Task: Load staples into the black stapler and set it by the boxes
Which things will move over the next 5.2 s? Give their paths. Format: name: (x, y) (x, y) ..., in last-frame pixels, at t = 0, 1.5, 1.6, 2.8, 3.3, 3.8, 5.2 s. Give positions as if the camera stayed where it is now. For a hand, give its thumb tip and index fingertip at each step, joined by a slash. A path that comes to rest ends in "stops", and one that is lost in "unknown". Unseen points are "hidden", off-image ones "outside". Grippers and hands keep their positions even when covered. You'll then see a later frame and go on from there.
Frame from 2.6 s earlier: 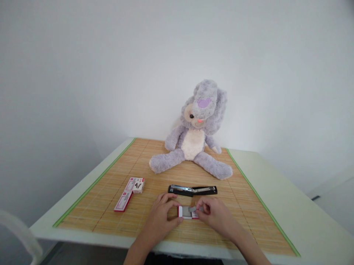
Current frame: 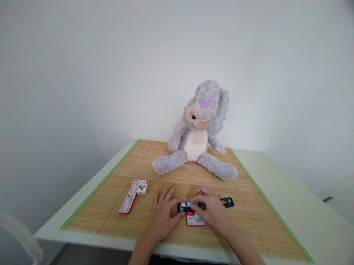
black stapler: (204, 205) (202, 207) (204, 207) (194, 206) (187, 205) (197, 204) (210, 213)
red and white staple box with gray picture: (195, 219) (195, 219) (195, 219) (195, 219) (195, 219) (195, 219) (185, 216)
left hand: (183, 215)/(185, 203) (183, 215)/(185, 203) (183, 215)/(185, 203) (183, 215)/(185, 204) (184, 215)/(185, 203) (182, 212)/(183, 201) (187, 232)/(186, 208)
right hand: (193, 206)/(190, 205) (209, 208)/(207, 197) (220, 206)/(218, 193) (199, 202)/(199, 199) (186, 211)/(185, 207) (203, 207)/(201, 203) (217, 238)/(212, 220)

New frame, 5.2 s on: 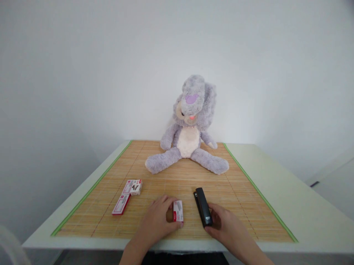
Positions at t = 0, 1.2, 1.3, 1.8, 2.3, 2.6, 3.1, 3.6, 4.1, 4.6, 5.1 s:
black stapler: (203, 206) (196, 205) stops
red and white staple box with gray picture: (178, 211) (187, 213) (187, 213) (187, 213) (187, 213) hidden hidden hidden hidden hidden hidden
red staple box with white label: (129, 186) (129, 186) (129, 186) (127, 185) (178, 208) (182, 210) (184, 213) (183, 220) stops
red staple box with white label: (121, 204) (121, 204) (121, 204) (121, 204) (121, 204) (121, 204) (121, 204) (123, 203) (169, 206) (182, 209) (188, 210)
left hand: (180, 226)/(179, 203) (174, 211)/(171, 190) (153, 197)/(152, 188) (132, 186)/(124, 183) (181, 214)/(177, 199) (185, 213)/(182, 202) (185, 212)/(187, 211) (134, 205)/(124, 197) (168, 213)/(164, 201) (182, 215)/(179, 202) (185, 212)/(187, 210)
right hand: (209, 229)/(205, 213) (200, 227)/(198, 211) (200, 227)/(198, 212) (200, 227)/(198, 210) (200, 227)/(198, 215) (200, 226)/(197, 213) (200, 227)/(197, 215) stops

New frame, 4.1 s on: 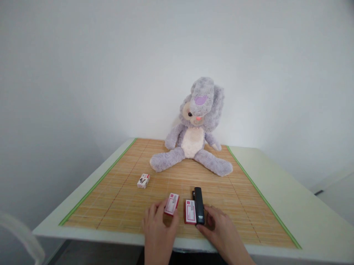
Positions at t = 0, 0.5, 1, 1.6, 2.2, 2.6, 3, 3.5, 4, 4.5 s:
black stapler: (199, 205) (198, 205) (199, 205) (198, 205) (198, 206) (197, 206) (196, 205) (195, 205) (213, 205) (241, 203)
red staple box with white label: (172, 204) (186, 208) (192, 209) (191, 210) (190, 209) (190, 209) (190, 209) (187, 210) (206, 208) (235, 206)
small white box with black picture: (143, 180) (143, 180) (143, 180) (143, 180) (151, 180) (179, 190) (187, 191) (186, 191) (202, 192) (227, 192)
left hand: (171, 211)/(167, 199) (186, 213)/(182, 201) (188, 211)/(189, 209) (182, 207)/(185, 209) (148, 180)/(146, 182) (176, 188)/(177, 189) (184, 192)/(187, 193) (181, 195)/(182, 190) (208, 210)/(201, 192) (239, 215)/(223, 191)
right hand: (202, 227)/(201, 216) (202, 227)/(201, 215) (202, 227)/(199, 216) (198, 225)/(196, 212) (198, 226)/(197, 210) (195, 226)/(195, 208) (194, 225)/(193, 210) (194, 226)/(193, 208) (215, 223)/(212, 215) (247, 221)/(240, 213)

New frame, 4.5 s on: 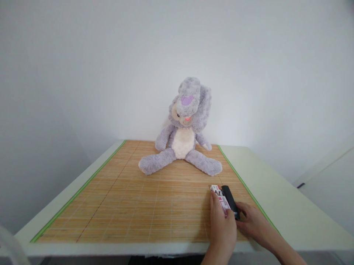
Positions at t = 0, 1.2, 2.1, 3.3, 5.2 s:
left hand: (228, 213)/(213, 191) (190, 216)/(195, 217) (179, 225)/(182, 211) (169, 205)/(167, 189) unknown
right hand: (235, 220)/(229, 212) (187, 184)/(178, 180) (167, 198)/(162, 191) (186, 207)/(189, 191) (186, 208)/(188, 191)

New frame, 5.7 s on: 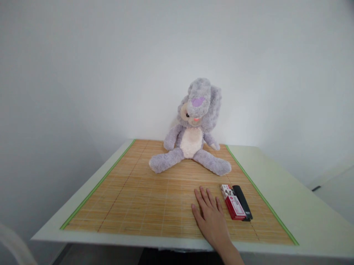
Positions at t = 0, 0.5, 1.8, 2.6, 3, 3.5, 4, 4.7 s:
right hand: (195, 205)/(196, 190) (196, 206)/(197, 190) (193, 204)/(201, 188) (191, 206)/(200, 188) (192, 205)/(200, 188) (192, 205)/(200, 188) (192, 205)/(200, 188) (244, 191)/(250, 180)

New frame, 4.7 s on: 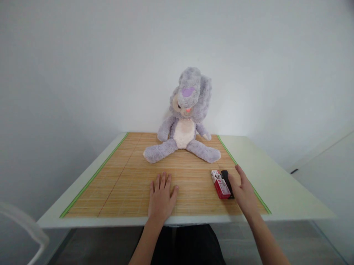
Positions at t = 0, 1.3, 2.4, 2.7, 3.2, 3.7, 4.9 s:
black stapler: (227, 183) (200, 183) (199, 183) (199, 183) (200, 182) (200, 182) (184, 183)
red and white staple box with gray picture: hidden hidden (179, 192) (179, 192) (179, 192) (184, 187) (184, 198)
red staple box with white label: (222, 194) (183, 194) (179, 189) (179, 190) (150, 195) stops
red staple box with white label: (223, 188) (182, 187) (159, 178) stops
small white box with black picture: (216, 175) (180, 174) (180, 174) (180, 174) (180, 174) (183, 167) (183, 167)
left hand: (176, 188)/(172, 176) (178, 189)/(172, 182) (164, 184)/(159, 179) (180, 194)/(179, 187) (151, 200)/(147, 193) (185, 185)/(184, 175) (181, 201)/(181, 186)
right hand: (230, 175)/(237, 166) (201, 181)/(202, 172) (202, 182)/(202, 174) (202, 182)/(202, 175) (202, 182)/(202, 175) (199, 183)/(202, 174) (187, 177)/(184, 170)

